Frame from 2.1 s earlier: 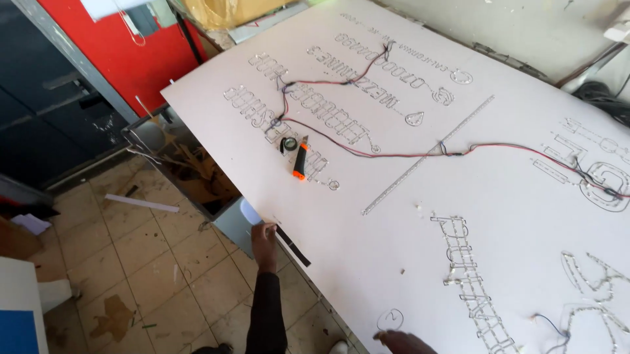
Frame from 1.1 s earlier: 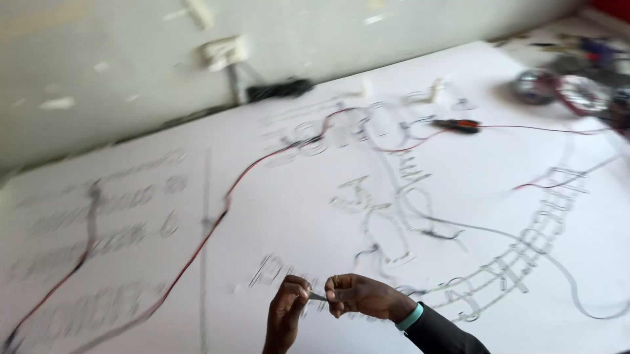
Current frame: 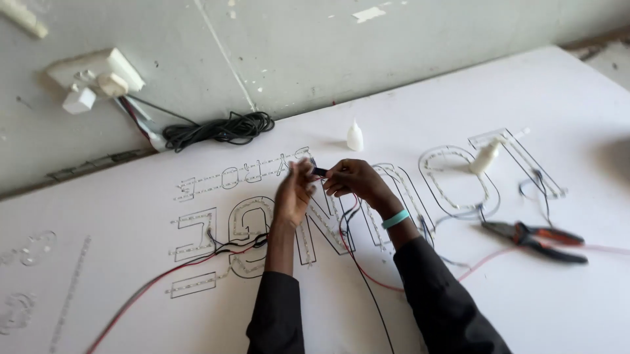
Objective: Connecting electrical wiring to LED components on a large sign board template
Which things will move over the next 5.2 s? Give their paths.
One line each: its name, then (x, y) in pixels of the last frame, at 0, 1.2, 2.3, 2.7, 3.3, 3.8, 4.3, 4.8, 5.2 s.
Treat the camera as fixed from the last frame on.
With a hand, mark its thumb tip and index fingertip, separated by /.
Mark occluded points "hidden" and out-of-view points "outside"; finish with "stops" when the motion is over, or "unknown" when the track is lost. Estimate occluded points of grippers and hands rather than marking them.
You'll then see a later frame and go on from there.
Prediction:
short strip of black electrical tape: (320, 172) (321, 165) (322, 173) (322, 170) (324, 159) (327, 175) (326, 175) (332, 161) (327, 172)
left hand: (301, 168)/(306, 165) (314, 168)/(314, 166) (318, 176)/(320, 177) (319, 172)/(321, 172) (323, 177)/(324, 169) (321, 177)/(325, 178) (315, 173)/(323, 173) (319, 174)/(326, 166) (321, 173)/(328, 173)
right hand: (327, 176)/(328, 178) (325, 167)/(325, 167) (327, 155)/(329, 168) (324, 165)/(329, 166) (322, 161)/(327, 164) (322, 161)/(327, 150) (320, 174)/(320, 165) (327, 162)/(333, 163) (327, 173)/(324, 156)

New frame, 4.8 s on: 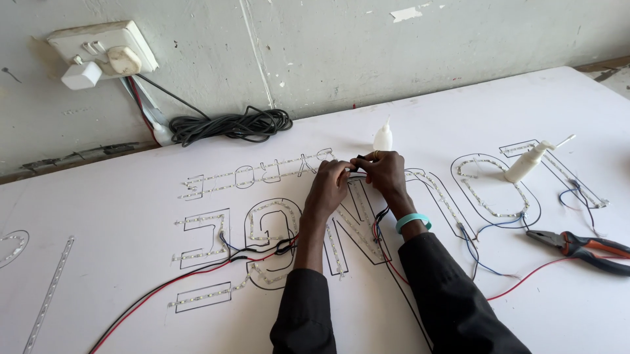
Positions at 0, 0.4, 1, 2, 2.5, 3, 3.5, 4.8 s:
short strip of black electrical tape: (359, 160) (353, 173) (349, 167) (353, 173) (353, 166) (348, 166) (350, 173) hidden
red and black electrical wire: (354, 172) (352, 174) (349, 171) (353, 175) (350, 168) (348, 169) (350, 175) (340, 169)
right hand: (353, 161)/(358, 164) (356, 172)/(351, 154) (348, 169)/(350, 166) (362, 178)/(356, 157) (357, 163)/(358, 169) (350, 158)/(354, 177) (354, 172)/(354, 177) (310, 205)/(315, 190)

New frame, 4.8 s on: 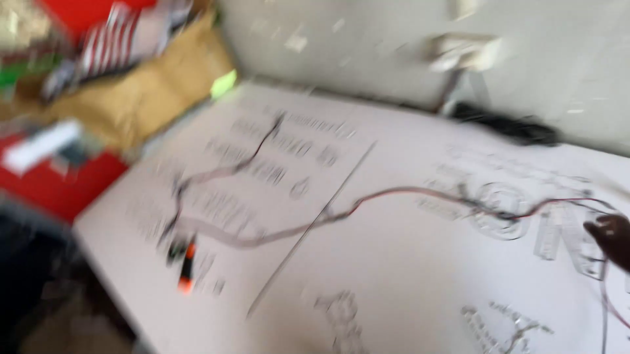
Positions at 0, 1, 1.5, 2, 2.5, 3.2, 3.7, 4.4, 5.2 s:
red and black electrical wire: (587, 200) (587, 200) (587, 200) (587, 200) (587, 200) outside outside outside outside
right hand: (575, 222)/(586, 216) outside outside outside outside outside outside outside outside

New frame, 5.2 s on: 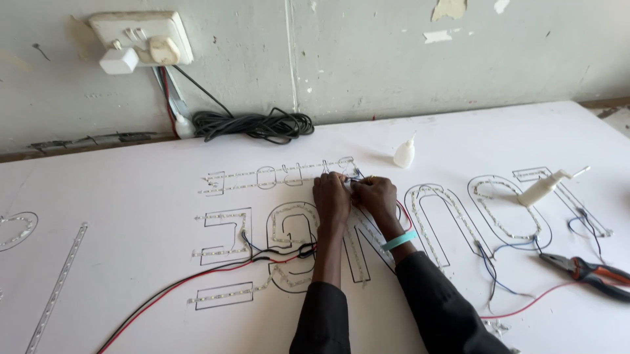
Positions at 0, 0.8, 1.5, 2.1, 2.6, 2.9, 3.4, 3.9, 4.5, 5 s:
short strip of black electrical tape: (353, 183) (350, 183) (345, 185) (348, 185) (349, 184) (340, 186) (342, 188) (352, 170) (351, 174) (354, 184)
left hand: (342, 179)/(341, 183) (343, 179)/(343, 178) (339, 178)/(340, 177) (343, 184)/(349, 181) (348, 188)/(349, 181) (351, 185)/(351, 181) (351, 186)/(351, 184) (353, 189)/(346, 177) (353, 188)/(355, 187) (344, 187)/(348, 187)
right hand: (351, 184)/(355, 186) (344, 181)/(347, 181) (342, 185)/(344, 182) (352, 178)/(349, 186) (366, 184)/(364, 176) (346, 188)/(348, 178) (349, 188)/(350, 182) (350, 172)/(353, 177) (350, 173)/(353, 174) (365, 189)/(360, 179)

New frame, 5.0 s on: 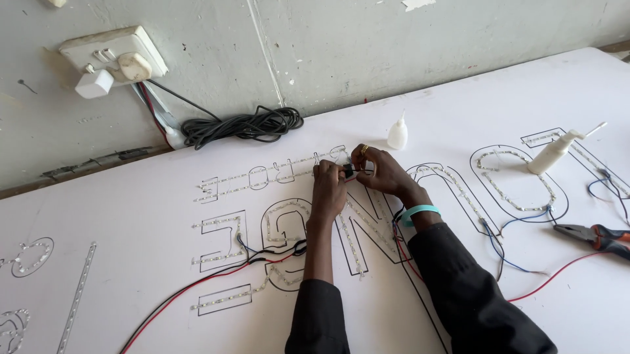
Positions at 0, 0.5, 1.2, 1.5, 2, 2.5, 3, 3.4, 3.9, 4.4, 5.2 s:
right hand: (359, 174)/(353, 164) (343, 175)/(344, 169) (344, 161)/(345, 161) (345, 159)/(348, 158) (350, 164)/(345, 153) (355, 172)/(347, 164) (343, 166)/(346, 167) (347, 159)/(347, 160) (346, 159)/(346, 158) (349, 174)/(347, 171) (350, 179)/(345, 167)

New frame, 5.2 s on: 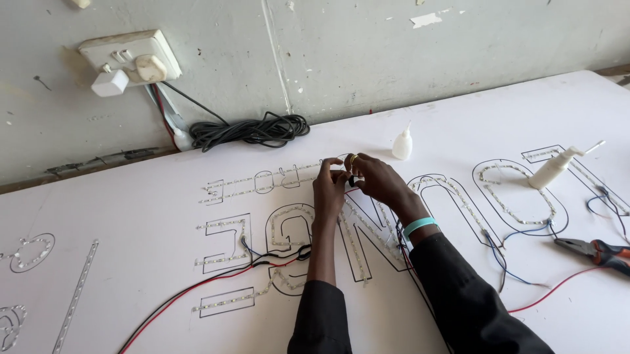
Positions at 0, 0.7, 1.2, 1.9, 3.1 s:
red and black electrical wire: (350, 183) (352, 180) (350, 180) (349, 181) (363, 184)
left hand: (344, 172)/(347, 169) (356, 182)/(350, 173) (351, 180)/(345, 170) (352, 180)/(349, 178) (359, 185)/(352, 183)
right hand: (355, 184)/(350, 172) (353, 172)/(356, 173) (348, 176)/(355, 175) (353, 164)/(358, 168) (401, 126)/(399, 126)

